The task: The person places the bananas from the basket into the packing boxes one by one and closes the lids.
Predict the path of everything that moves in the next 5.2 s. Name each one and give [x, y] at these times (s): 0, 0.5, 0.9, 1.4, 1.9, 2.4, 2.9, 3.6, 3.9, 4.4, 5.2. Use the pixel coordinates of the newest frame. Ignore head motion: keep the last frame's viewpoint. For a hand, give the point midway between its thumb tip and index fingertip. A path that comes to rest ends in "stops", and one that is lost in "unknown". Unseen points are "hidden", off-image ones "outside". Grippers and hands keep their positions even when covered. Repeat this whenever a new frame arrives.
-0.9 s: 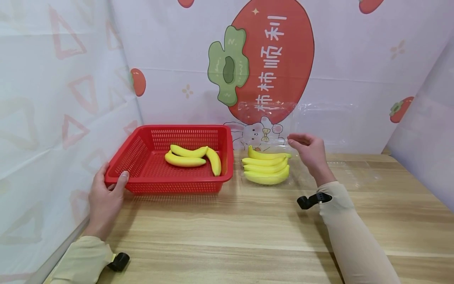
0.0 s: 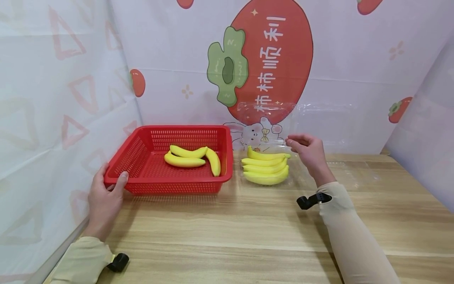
clear plastic box with hinged lid: [266, 145] [266, 145] [266, 145] [266, 145] [267, 145] [266, 144] [266, 145] [267, 145] [268, 147] [269, 152] [268, 162]
left hand: [112, 167] [111, 167] [134, 152] [211, 131] [240, 108] [247, 107] [248, 111] [246, 108] [248, 112] [256, 130] [258, 166]
right hand: [289, 138] [293, 134] [301, 124] [292, 120] [292, 111] [289, 109] [283, 108] [292, 106] [300, 112] [308, 134] [308, 170]

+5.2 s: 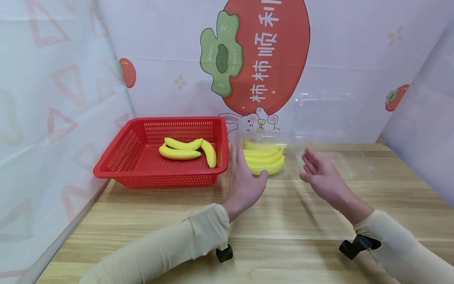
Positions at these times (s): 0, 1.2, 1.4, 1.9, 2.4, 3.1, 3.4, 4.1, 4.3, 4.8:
left hand: [253, 157] [259, 176] [264, 181] [250, 166] [245, 168] [245, 168] [245, 167] [264, 175] [265, 177] [233, 163]
right hand: [304, 160] [302, 167] [299, 171] [292, 167] [294, 166] [296, 167] [296, 166] [292, 167] [291, 168] [289, 172]

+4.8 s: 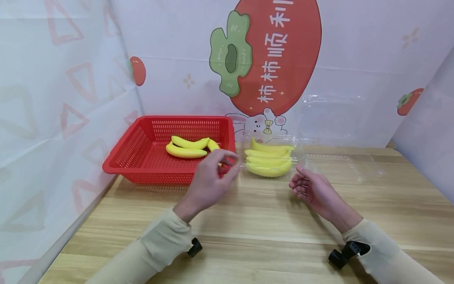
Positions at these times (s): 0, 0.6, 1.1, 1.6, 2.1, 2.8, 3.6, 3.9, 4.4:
left hand: [239, 164] [154, 151] [127, 154] [120, 156] [118, 156] stops
right hand: [296, 174] [300, 175] [297, 176] [293, 167] [281, 149] [252, 116] [223, 107] [222, 109] [217, 111]

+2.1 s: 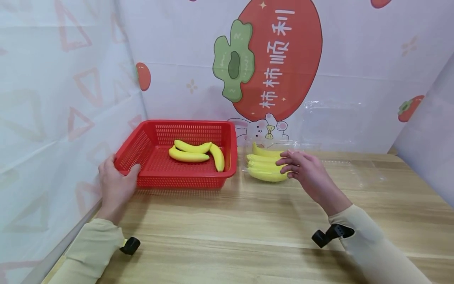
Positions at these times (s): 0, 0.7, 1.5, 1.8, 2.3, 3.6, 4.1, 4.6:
right hand: [283, 154] [255, 121] [226, 112] [225, 114] [220, 116] [209, 133] [207, 140] [203, 151]

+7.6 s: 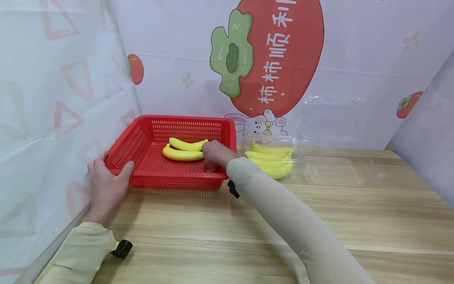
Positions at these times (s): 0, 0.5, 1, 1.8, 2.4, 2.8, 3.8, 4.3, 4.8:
yellow banana: [211, 168] [212, 168] [199, 150] [194, 141] [196, 137] [195, 136] [198, 135] [196, 135] [200, 135]
right hand: [203, 165] [204, 164] [203, 160] [204, 143] [207, 135] [211, 133] [212, 133] stops

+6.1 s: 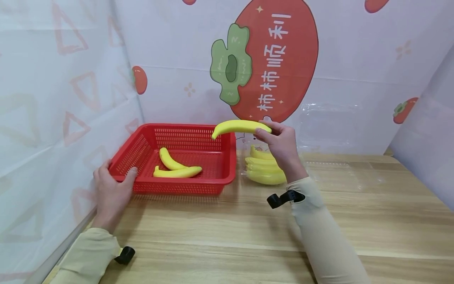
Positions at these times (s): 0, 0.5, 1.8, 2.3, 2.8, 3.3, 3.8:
yellow banana: [240, 126] [258, 127] [306, 123] [321, 123] [338, 121] [346, 126] [343, 140]
right hand: [258, 124] [275, 125] [322, 123] [340, 123] [360, 122] [366, 127] [359, 141]

